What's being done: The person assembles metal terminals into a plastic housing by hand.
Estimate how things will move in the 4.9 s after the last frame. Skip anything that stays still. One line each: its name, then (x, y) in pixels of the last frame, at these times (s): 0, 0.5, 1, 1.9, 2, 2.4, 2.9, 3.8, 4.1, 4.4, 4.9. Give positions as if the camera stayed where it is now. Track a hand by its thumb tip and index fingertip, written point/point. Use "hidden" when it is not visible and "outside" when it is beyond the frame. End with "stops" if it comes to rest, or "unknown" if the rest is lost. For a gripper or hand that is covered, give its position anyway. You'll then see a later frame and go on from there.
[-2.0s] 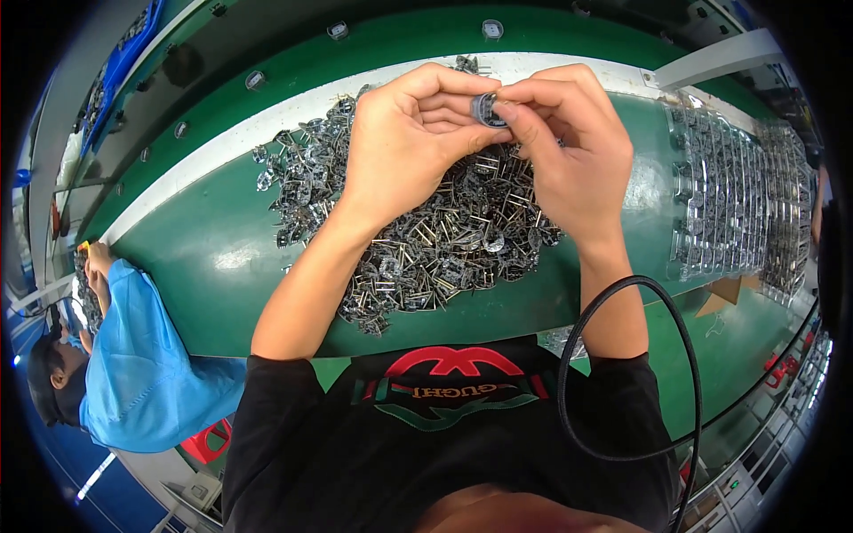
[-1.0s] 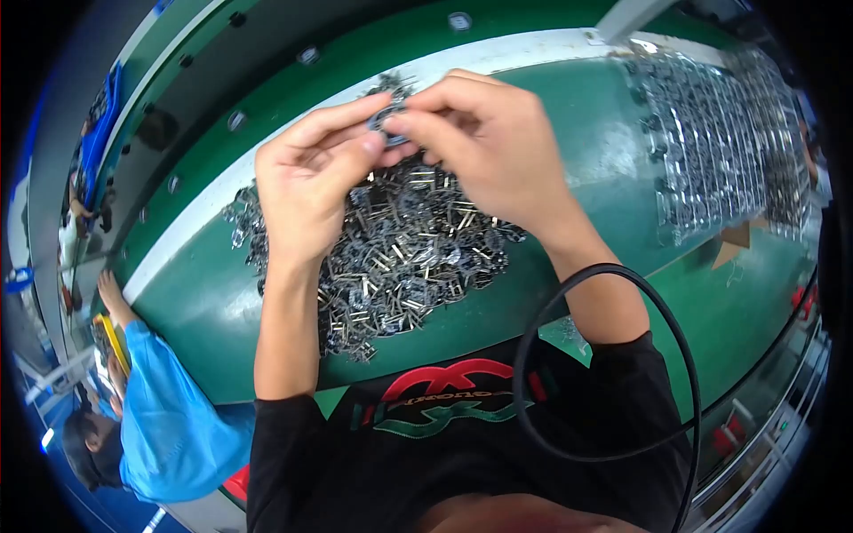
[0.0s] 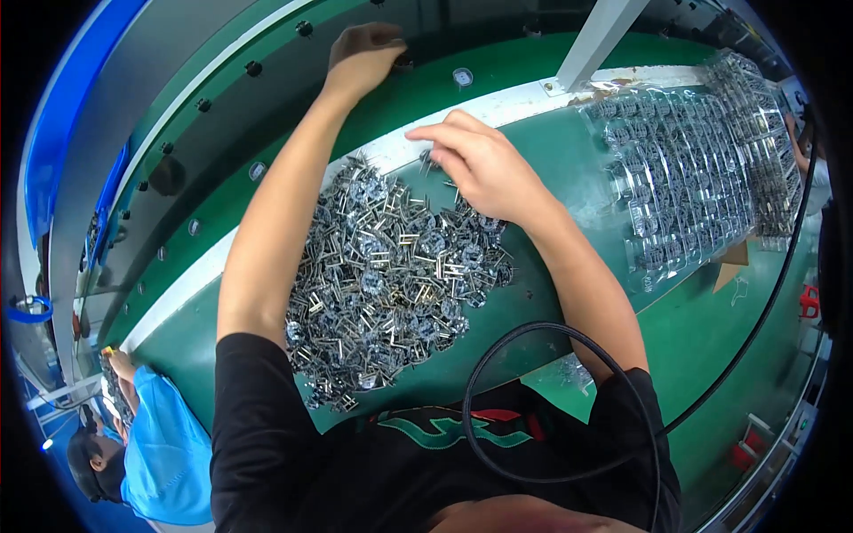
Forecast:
gray plastic housing: (462, 77) (430, 73) (374, 197) (376, 188) (375, 184) (377, 195) (374, 151) (356, 68) stops
gray plastic housing: (216, 196) (216, 196) (216, 196) (216, 196) (216, 196) (216, 196) (216, 196) (412, 65) (459, 48) (393, 145) (402, 181)
pronged metal terminal insert: (429, 160) (471, 108) (411, 179) (398, 178) (401, 175) (397, 187) (386, 143) hidden hidden hidden hidden
pronged metal terminal insert: hidden hidden hidden hidden hidden hidden hidden (455, 156) (486, 121) (450, 152) (413, 177)
left hand: (403, 47)/(403, 31) (443, 90)/(441, 67) (398, 213)/(389, 176) (397, 208)/(400, 158) (393, 203)/(396, 154) (397, 212)/(401, 163) (369, 145)/(377, 121) (484, 46)/(454, 34) (459, 60)/(455, 43) (403, 161)/(399, 128) (409, 203)/(410, 162)
right hand: (437, 158)/(419, 154) (473, 115)/(459, 98) (410, 178)/(406, 160) (403, 180)/(408, 166) (405, 176)/(410, 166) (403, 185)/(406, 173) (453, 140)/(443, 130) (469, 156)/(450, 144) (487, 132)/(475, 120) (462, 150)/(450, 139) (416, 171)/(413, 143)

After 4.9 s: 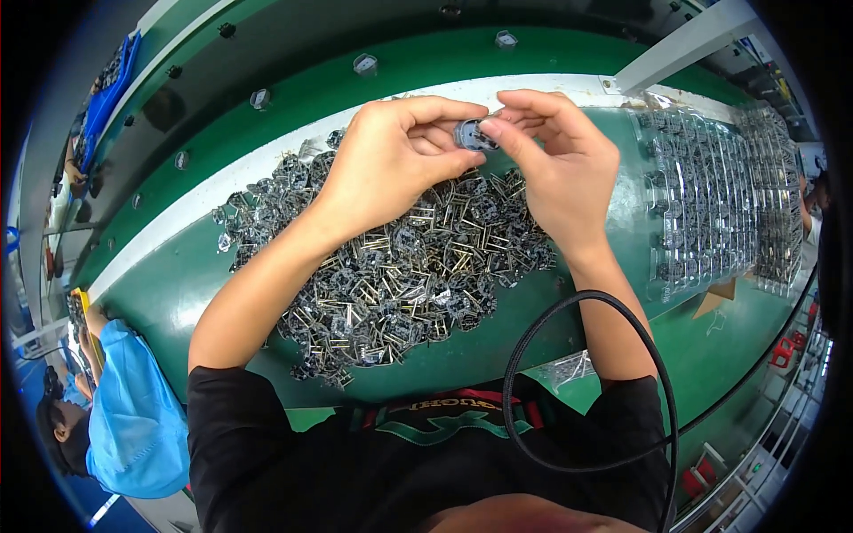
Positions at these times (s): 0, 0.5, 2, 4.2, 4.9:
gray plastic housing: (471, 135) (478, 151) (404, 14) hidden hidden
gray plastic housing: (505, 40) (505, 40) (505, 40) (471, 61) hidden
pronged metal terminal insert: hidden hidden (530, 143) (480, 62) hidden
left hand: (469, 161)/(478, 119) (466, 176)/(488, 133) outside (469, 65)/(478, 52) (538, 16)/outside
right hand: (489, 128)/(497, 98) (491, 141)/(495, 128) (529, 149)/(522, 141) (528, 127)/(508, 113) (536, 110)/(526, 88)

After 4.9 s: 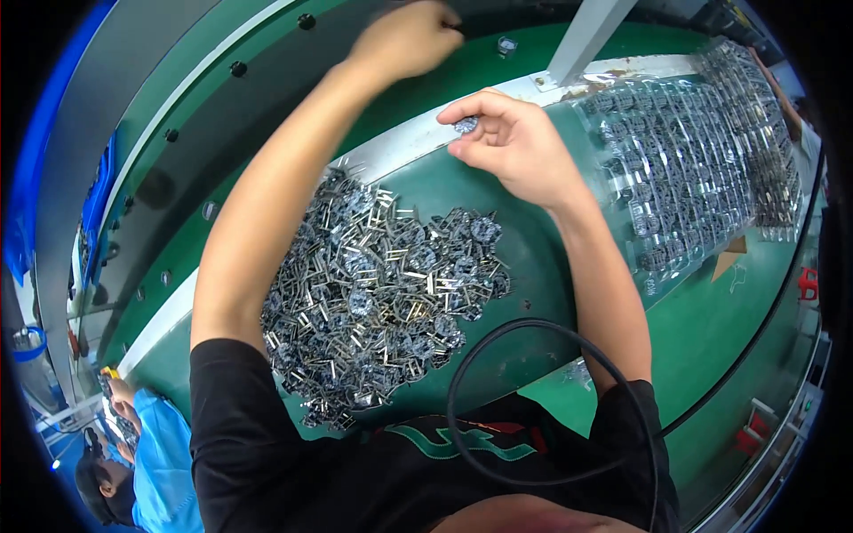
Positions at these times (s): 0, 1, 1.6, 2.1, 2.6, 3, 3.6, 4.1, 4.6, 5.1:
gray plastic housing: (507, 45) (419, 160) (418, 166) (407, 157) (405, 166) (403, 154) (334, 71) hidden hidden hidden
gray plastic housing: (515, 28) (515, 28) (515, 28) (515, 28) (515, 28) (515, 28) (515, 28) (483, 58) (418, 127) (418, 168)
pronged metal terminal insert: (465, 125) (413, 159) (411, 174) (404, 163) (401, 170) (401, 157) hidden hidden hidden hidden
pronged metal terminal insert: hidden hidden hidden hidden hidden hidden hidden (429, 195) (464, 111) (411, 176)
left hand: (440, 36)/(435, 17) (411, 188)/(402, 150) (409, 193)/(412, 151) (409, 183)/(405, 143) (405, 196)/(405, 146) (392, 154)/(401, 128) (351, 41)/(349, 39) (544, 39)/(547, 28) (405, 147)/(420, 101) (404, 201)/(419, 163)
right hand: (449, 143)/(434, 124) (414, 154)/(417, 138) (415, 168)/(404, 153) (411, 159)/(410, 146) (410, 168)/(407, 146) (417, 154)/(403, 143) (449, 213)/(447, 208) (432, 198)/(437, 187) (472, 106)/(468, 91) (410, 168)/(404, 156)

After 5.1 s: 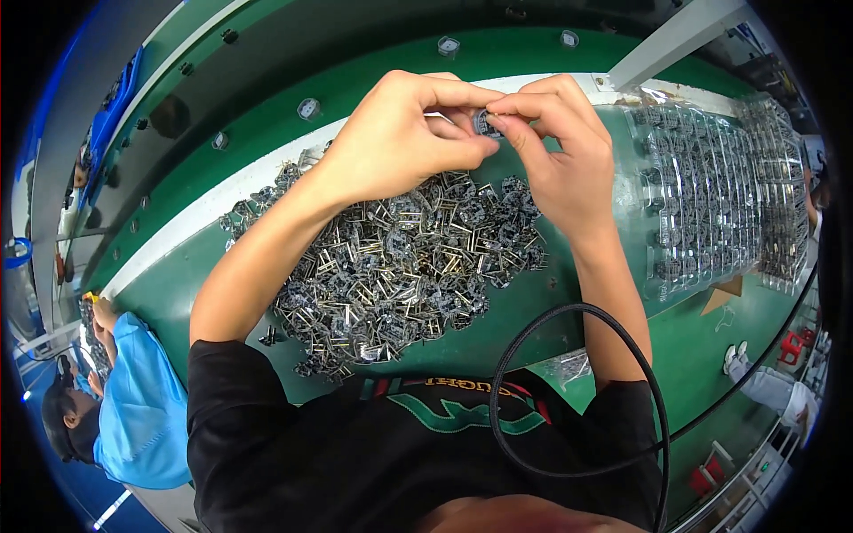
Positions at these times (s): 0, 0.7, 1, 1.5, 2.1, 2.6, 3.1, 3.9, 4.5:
gray plastic housing: (485, 125) (409, 25) (433, 20) hidden hidden hidden hidden hidden hidden
gray plastic housing: (569, 39) (569, 39) (569, 39) (658, 44) (459, 89) (468, 123) (457, 119) (494, 110) (519, 4)
pronged metal terminal insert: hidden hidden hidden hidden (505, 154) (495, 129) (484, 125) (465, 125) hidden
left hand: (479, 147)/(498, 117) (410, 20)/(408, 18) outside (595, 46)/(593, 35) (444, 122)/(458, 81) (466, 152)/(479, 107) (461, 148)/(475, 101) (459, 122)/(473, 97) (444, 1)/(445, 0)
right hand: (493, 118)/(493, 104) (525, 181)/(533, 177) (520, 165)/(517, 161) (504, 143)/(506, 140) (508, 148)/(502, 138) (495, 128)/(485, 103) (488, 129)/(489, 109) (487, 117)/(472, 102) (520, 177)/(520, 174)

